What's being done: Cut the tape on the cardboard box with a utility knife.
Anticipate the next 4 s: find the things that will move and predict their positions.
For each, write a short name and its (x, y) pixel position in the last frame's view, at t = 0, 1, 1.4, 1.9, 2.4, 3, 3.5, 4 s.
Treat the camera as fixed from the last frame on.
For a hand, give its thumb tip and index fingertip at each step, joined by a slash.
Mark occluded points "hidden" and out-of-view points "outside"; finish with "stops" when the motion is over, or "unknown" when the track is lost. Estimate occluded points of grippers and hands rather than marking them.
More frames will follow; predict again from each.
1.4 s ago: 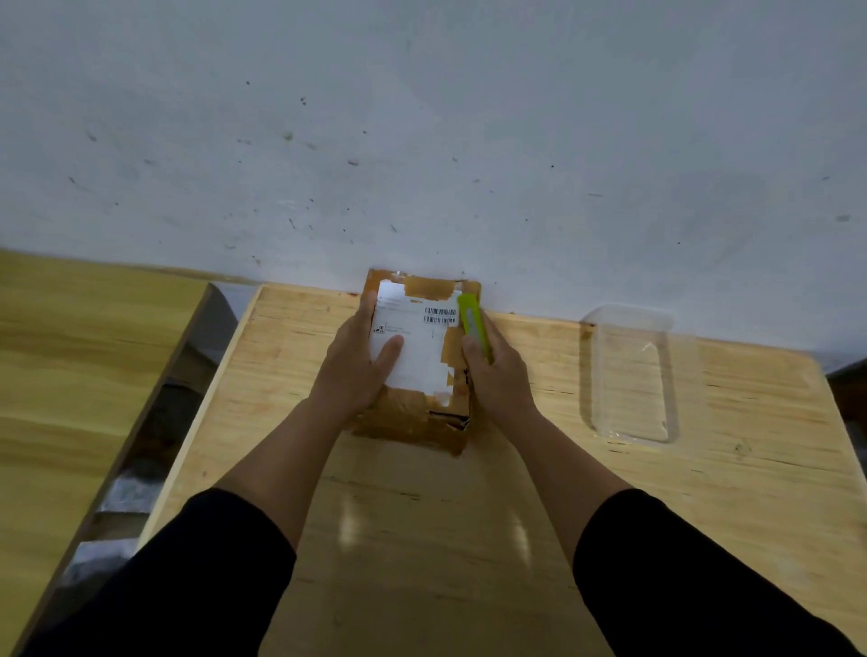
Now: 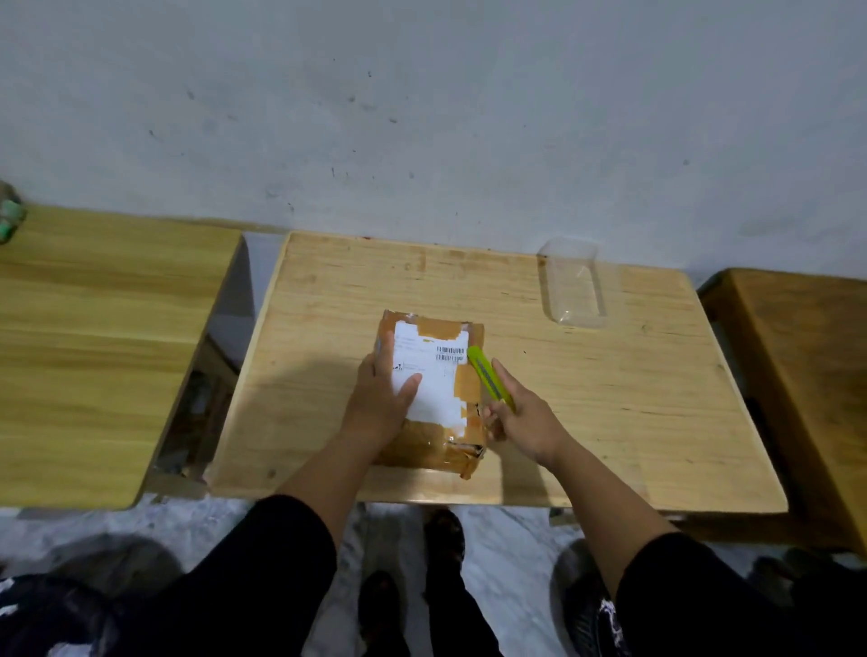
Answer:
cardboard box with white label: (428, 390) (436, 388) (444, 387) (450, 388) (453, 386) (457, 387) (446, 384) (426, 385)
yellow-green utility knife: (490, 378) (457, 310) (464, 309) (473, 313) (487, 309) (516, 311) (527, 307) (504, 381)
left hand: (414, 373)/(386, 324) (417, 351)/(383, 310) (421, 352)/(386, 310) (426, 353)/(391, 311) (431, 351)/(394, 310) (430, 350)/(397, 312) (423, 345)/(388, 307) (403, 367)/(371, 323)
right hand: (496, 402)/(494, 357) (468, 308)/(441, 300) (474, 305)/(445, 299) (482, 313)/(454, 304) (493, 306)/(465, 305) (523, 307)/(493, 308) (537, 310)/(510, 293) (514, 393)/(503, 357)

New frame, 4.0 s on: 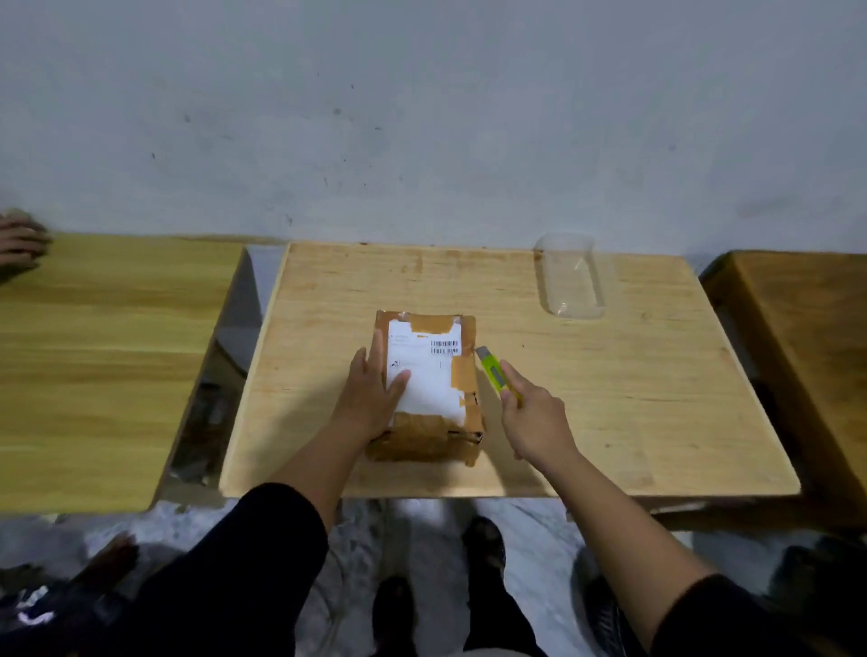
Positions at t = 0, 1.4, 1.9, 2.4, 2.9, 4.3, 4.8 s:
cardboard box with white label: (425, 385) (413, 373) (407, 371) (411, 375) (410, 377) (404, 370) (404, 369)
yellow-green utility knife: (496, 377) (480, 395) (420, 422) (404, 426) (458, 429) (464, 408) (466, 406)
left hand: (403, 369)/(371, 329) (383, 360)/(362, 322) (369, 370)/(358, 331) (373, 372)/(361, 334) (372, 374)/(359, 334) (367, 367)/(353, 330) (368, 366)/(354, 327)
right hand: (507, 388)/(496, 354) (496, 408)/(472, 367) (452, 429)/(413, 398) (436, 422)/(393, 411) (493, 422)/(447, 415) (462, 406)/(473, 367) (457, 430)/(472, 377)

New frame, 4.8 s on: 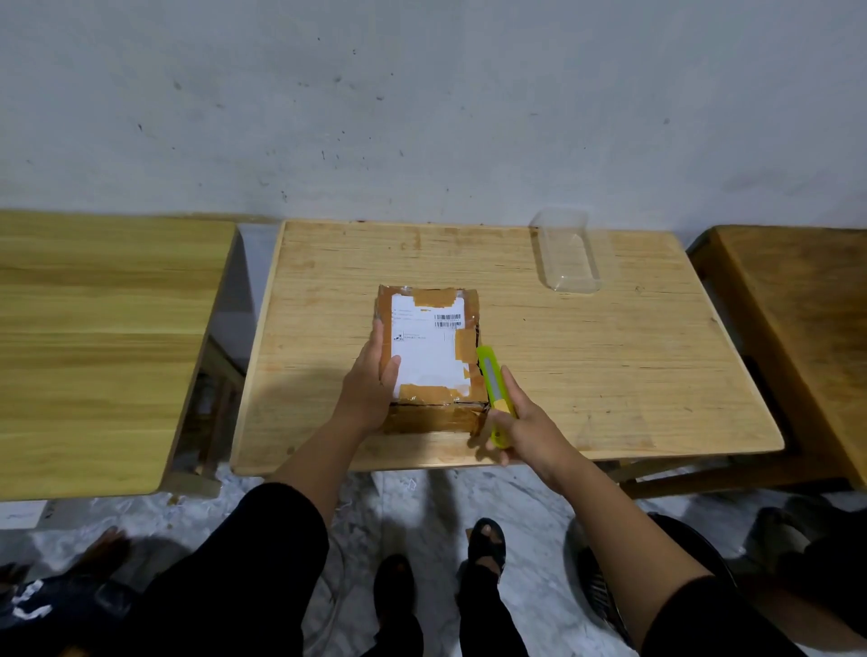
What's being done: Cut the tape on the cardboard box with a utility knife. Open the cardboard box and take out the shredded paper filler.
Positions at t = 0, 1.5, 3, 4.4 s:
cardboard box with white label: (429, 356) (445, 347) (459, 353) (462, 338)
yellow-green utility knife: (494, 390) (510, 262) (513, 275) (513, 275)
left hand: (395, 354)/(378, 317) (411, 346)/(393, 315) (433, 383)/(407, 336) (457, 364)/(436, 309)
right hand: (487, 412)/(497, 362) (503, 266)/(504, 260) (535, 327)/(541, 306) (456, 369)/(450, 310)

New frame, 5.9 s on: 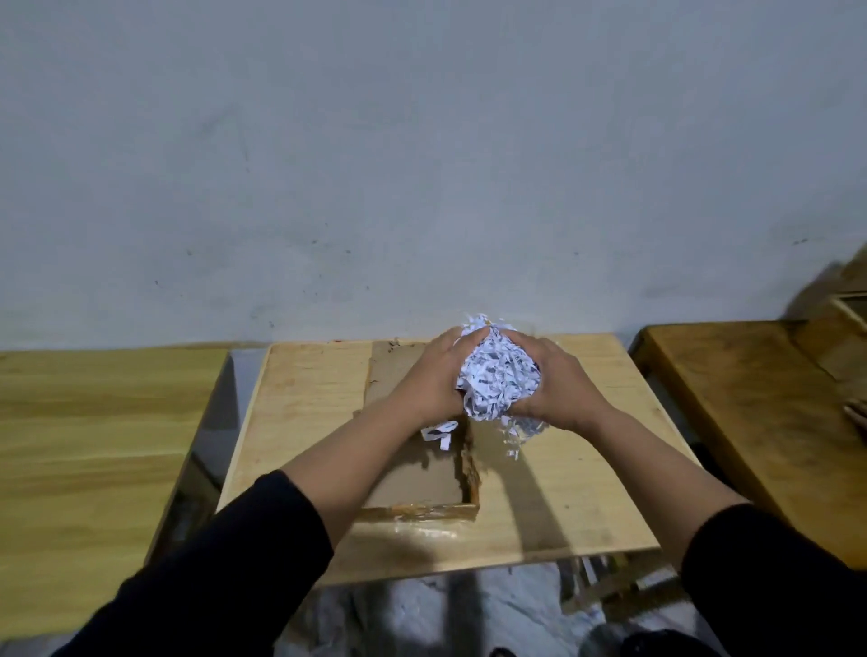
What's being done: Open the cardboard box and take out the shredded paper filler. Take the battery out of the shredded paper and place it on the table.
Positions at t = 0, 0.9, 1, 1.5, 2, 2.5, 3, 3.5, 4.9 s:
white shredded paper: (497, 375) (562, 462) (563, 462) (575, 467) stops
left hand: (479, 400)/(481, 326) (564, 470)/(541, 429) (564, 475)/(542, 428) (579, 444)/(569, 432) (524, 460)/(526, 451) (553, 454)/(543, 463) (553, 443)/(542, 432) (577, 470)/(554, 428) (565, 456)/(535, 434)
right hand: (498, 406)/(495, 329) (576, 476)/(559, 424) (581, 479)/(559, 420) (584, 455)/(574, 448) (615, 442)/(611, 447) (590, 451)/(593, 450) (578, 443)/(568, 441) (574, 435)/(572, 437) (593, 453)/(584, 433)

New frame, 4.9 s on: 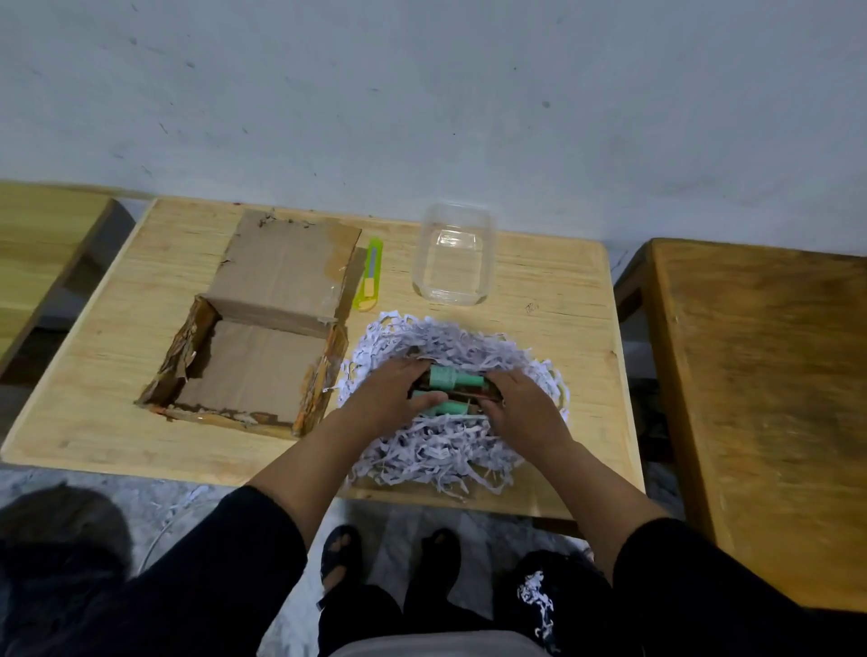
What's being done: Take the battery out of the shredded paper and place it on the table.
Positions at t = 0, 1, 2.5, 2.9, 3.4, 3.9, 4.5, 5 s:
green battery on cardboard backing: (455, 379) (460, 381) (547, 290) (527, 280) stops
green battery on cardboard backing: (444, 405) (444, 405) (444, 405) (444, 405) (431, 405) (442, 396) (470, 394) (461, 386)
left hand: (444, 393)/(428, 358) (445, 427)/(431, 362) (441, 442)/(430, 379) (440, 428)/(428, 379) (427, 425)/(417, 371) stops
right hand: (482, 396)/(486, 369) (492, 401)/(494, 371) (562, 314)/(582, 310) (490, 352)/(493, 347) (468, 426)/(469, 391) (475, 409)/(482, 381) (492, 414)/(508, 382) (476, 411)/(483, 387)

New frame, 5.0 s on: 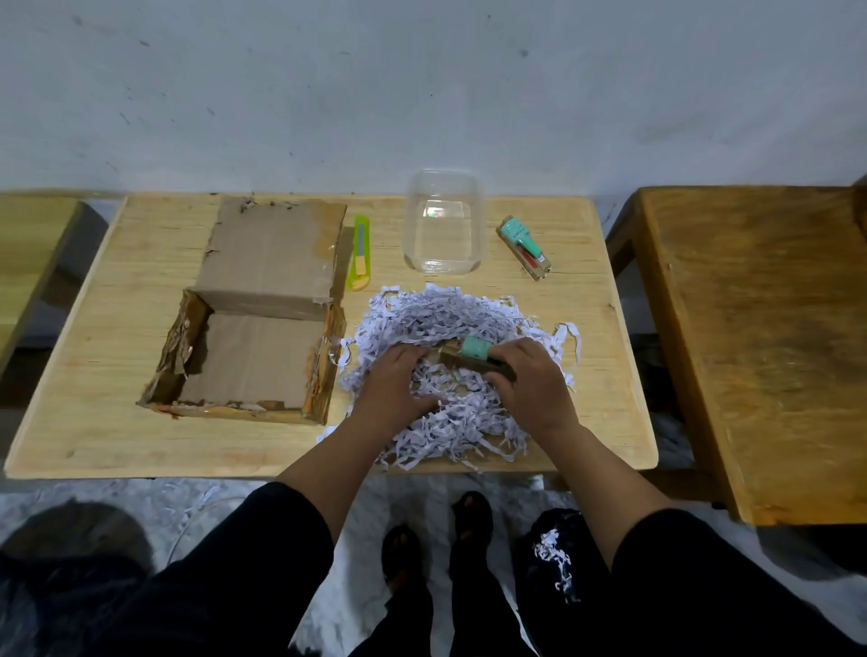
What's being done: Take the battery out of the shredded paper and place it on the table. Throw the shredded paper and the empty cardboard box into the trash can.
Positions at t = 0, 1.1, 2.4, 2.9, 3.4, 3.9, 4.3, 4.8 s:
white shredded paper: (447, 377) (447, 377) (447, 377) (447, 377) (449, 373) (446, 365) (463, 353) (612, 388)
green battery on cardboard backing: (474, 354) (478, 365) (535, 267) (522, 271) stops
left hand: (446, 398)/(424, 346) (444, 397)/(423, 344) (451, 398)/(432, 347) (448, 383)/(434, 344) (432, 441)/(428, 326) (432, 378)/(438, 315) (454, 360)/(463, 315) (578, 399)/(619, 345)
right hand: (490, 377)/(494, 353) (505, 386)/(509, 357) (542, 287)/(564, 273) (547, 320)/(543, 318) (496, 425)/(500, 318) (459, 372)/(457, 324) (470, 359)/(475, 323) (626, 428)/(643, 370)

